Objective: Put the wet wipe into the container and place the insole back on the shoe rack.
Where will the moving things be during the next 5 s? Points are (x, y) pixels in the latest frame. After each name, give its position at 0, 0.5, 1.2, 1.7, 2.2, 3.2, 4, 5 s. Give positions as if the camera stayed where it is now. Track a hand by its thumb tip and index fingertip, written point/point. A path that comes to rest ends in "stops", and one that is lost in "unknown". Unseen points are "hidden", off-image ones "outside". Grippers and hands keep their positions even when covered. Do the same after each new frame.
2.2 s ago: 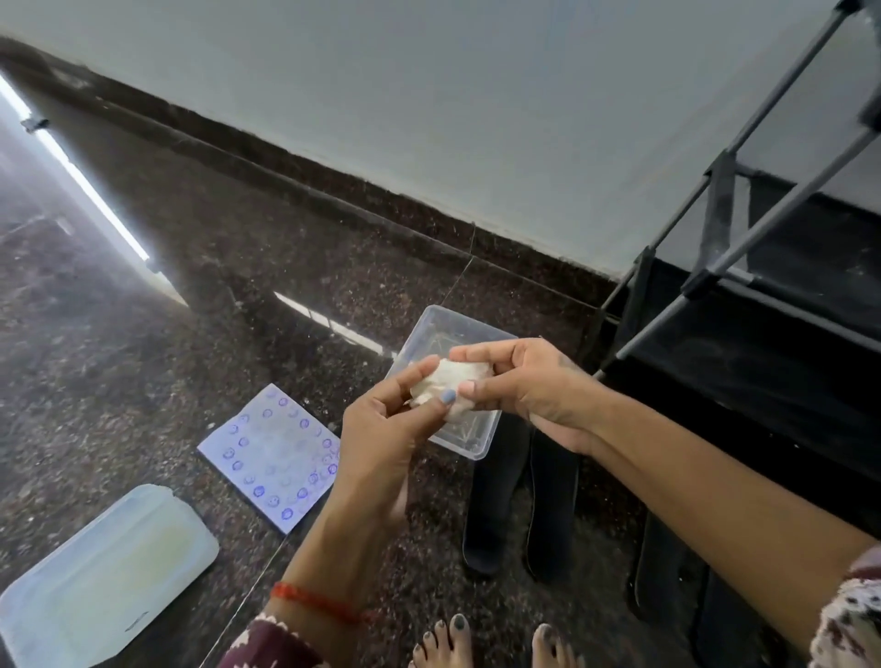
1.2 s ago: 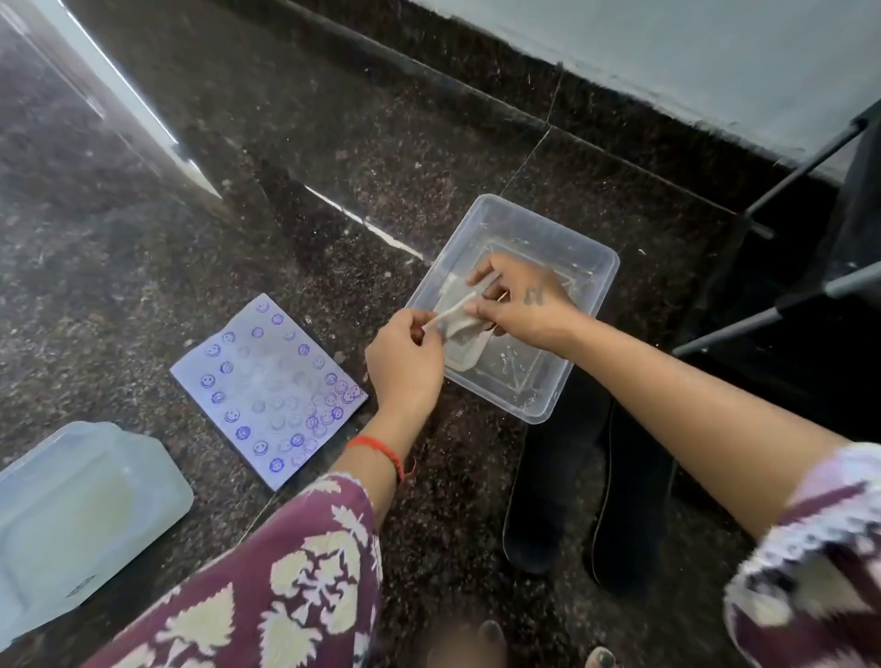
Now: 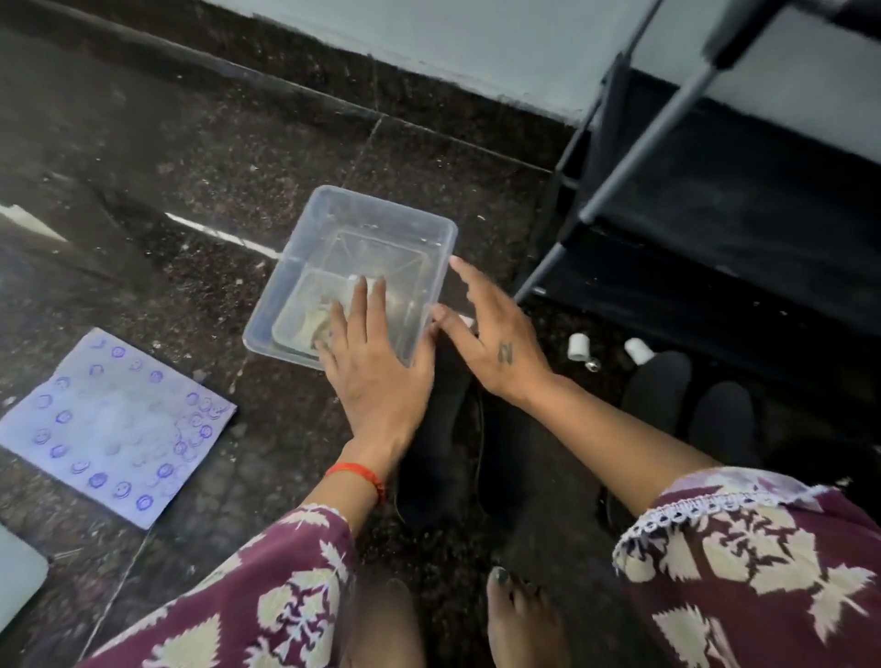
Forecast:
creased black insole: (431, 441) (431, 441) (453, 438) (555, 424) outside outside outside outside
black insole: (505, 448) (505, 448) (528, 425) (673, 434) outside outside outside outside
dark grey insole: (652, 406) (652, 406) (652, 406) (652, 406) (652, 406) (652, 406) (652, 406) (641, 438)
dark grey insole: (724, 427) (724, 427) (724, 427) (724, 427) (724, 427) (724, 427) (724, 427) (700, 474)
left hand: (429, 324)/(376, 282) (414, 437)/(386, 405) (420, 476)/(428, 470) (516, 461)/(521, 444) outside outside outside (616, 462)/(607, 454)
right hand: (435, 305)/(450, 255) (529, 441)/(554, 415) (547, 457)/(549, 454) (691, 478)/(689, 465) outside outside outside (723, 515)/(719, 510)

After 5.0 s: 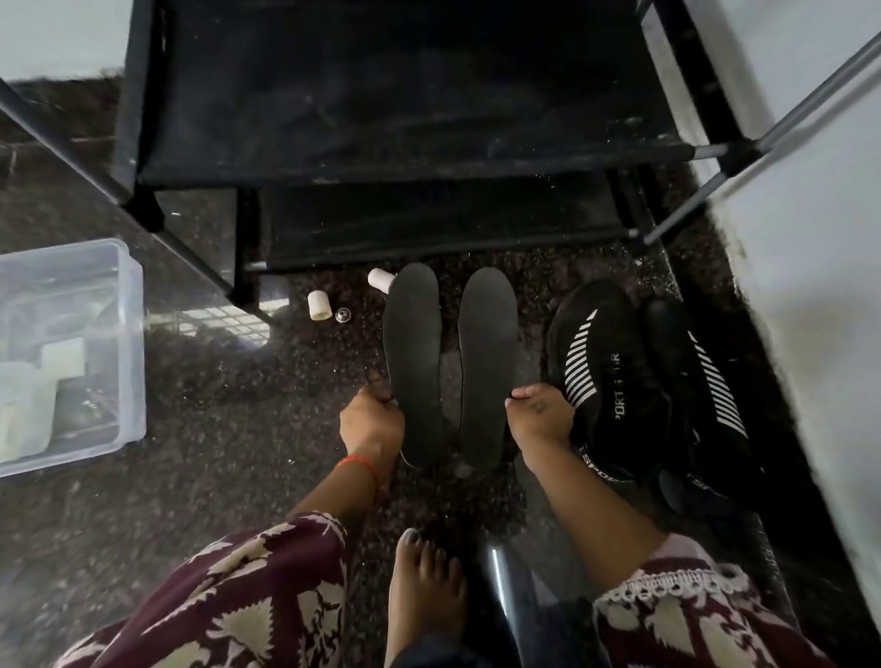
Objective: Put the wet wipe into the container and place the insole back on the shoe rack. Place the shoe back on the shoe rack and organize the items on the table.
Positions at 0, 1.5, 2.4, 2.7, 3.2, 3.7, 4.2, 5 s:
dark grey insole: (414, 362) (476, 307) outside outside outside outside stops
dark grey insole: (486, 366) (615, 319) outside outside outside stops
black sports shoe (left of pair): (606, 379) (606, 379) (606, 379) (606, 379) (606, 379) (606, 379) (606, 379) (605, 412)
black sports shoe (right of pair): (699, 399) (699, 399) (699, 399) (699, 399) (699, 399) (699, 399) (699, 399) (690, 428)
left hand: (387, 400)/(388, 394) (413, 370)/(425, 366) outside outside outside (695, 45)/(630, 28) (612, 405)/(581, 392) (585, 460)/(607, 431)
right hand: (510, 395)/(511, 391) (670, 356)/(662, 357) outside outside outside outside (751, 418)/(752, 415) (752, 489)/(734, 470)

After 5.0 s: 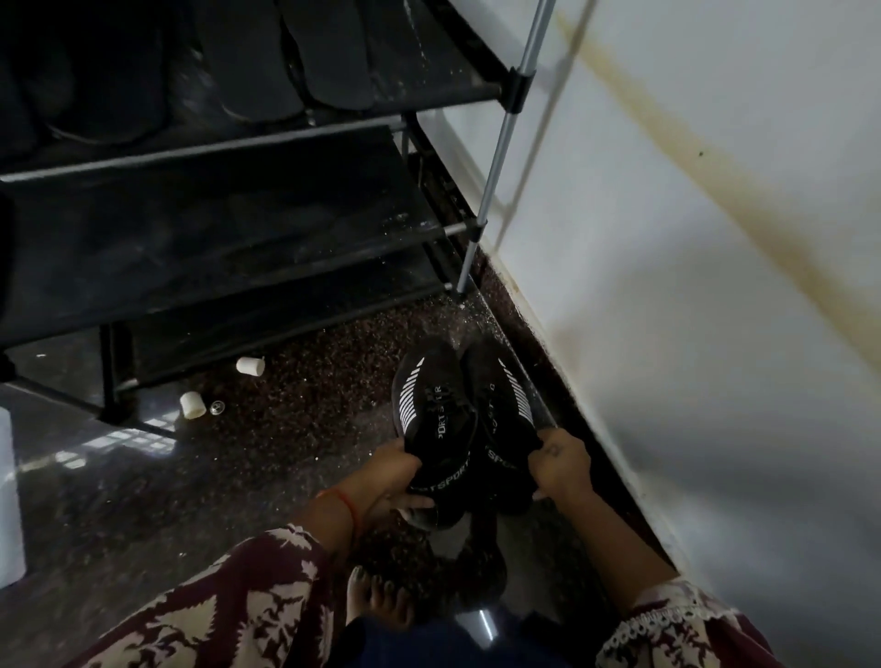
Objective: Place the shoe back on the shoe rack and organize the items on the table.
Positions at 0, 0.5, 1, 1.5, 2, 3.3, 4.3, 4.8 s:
black sports shoe (left of pair): (435, 430) (354, 418) hidden hidden outside hidden hidden hidden
black sports shoe (right of pair): (504, 424) (498, 391) hidden outside outside outside hidden hidden
left hand: (418, 472)/(435, 444) (330, 426)/(349, 405) unknown
right hand: (540, 457)/(534, 448) (545, 414)/(521, 416) unknown

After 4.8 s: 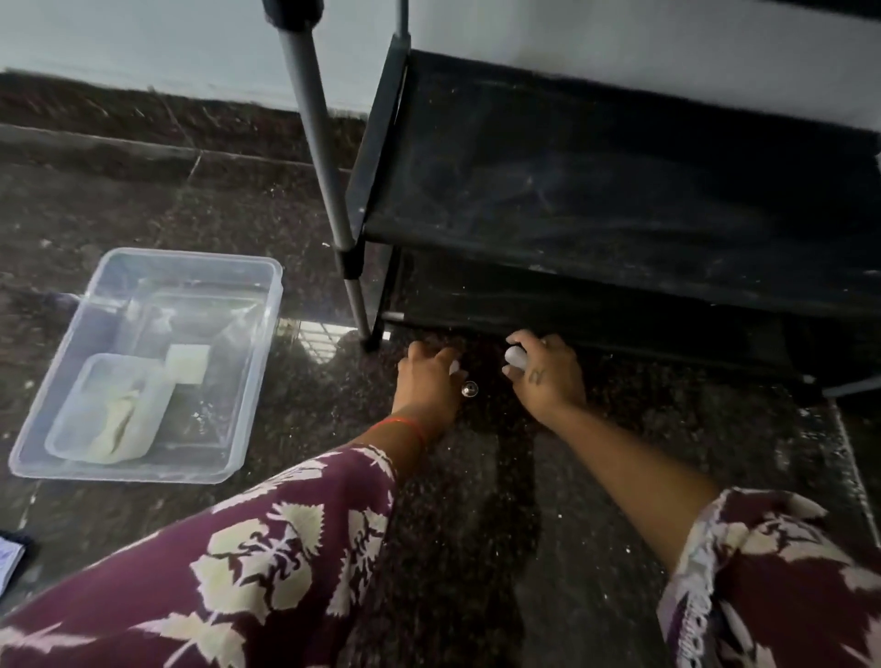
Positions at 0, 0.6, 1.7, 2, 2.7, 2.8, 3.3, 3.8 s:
small white bottle: (452, 365) (321, 372) (195, 377) (192, 383) (192, 383) (192, 383) hidden hidden
small white bottle: (516, 358) (433, 431) (217, 392) (219, 392) (225, 391) (225, 391) hidden hidden
small shiny metal ball: (469, 390) (469, 390) (469, 390) (467, 391) (463, 393) (441, 398) (200, 404) hidden
left hand: (460, 367)/(452, 355) (317, 380)/(322, 353) (175, 378)/(183, 347) (281, 350)/(274, 312) (390, 427)/(382, 374) (379, 424)/(368, 373) (153, 430)/(133, 379) (136, 437)/(122, 387)
right hand: (510, 365)/(512, 338) (424, 437)/(424, 411) (214, 380)/(197, 343) (317, 374)/(314, 338) (456, 399)/(455, 387) (432, 405)/(432, 392) (206, 403)/(198, 392) (195, 416)/(196, 415)

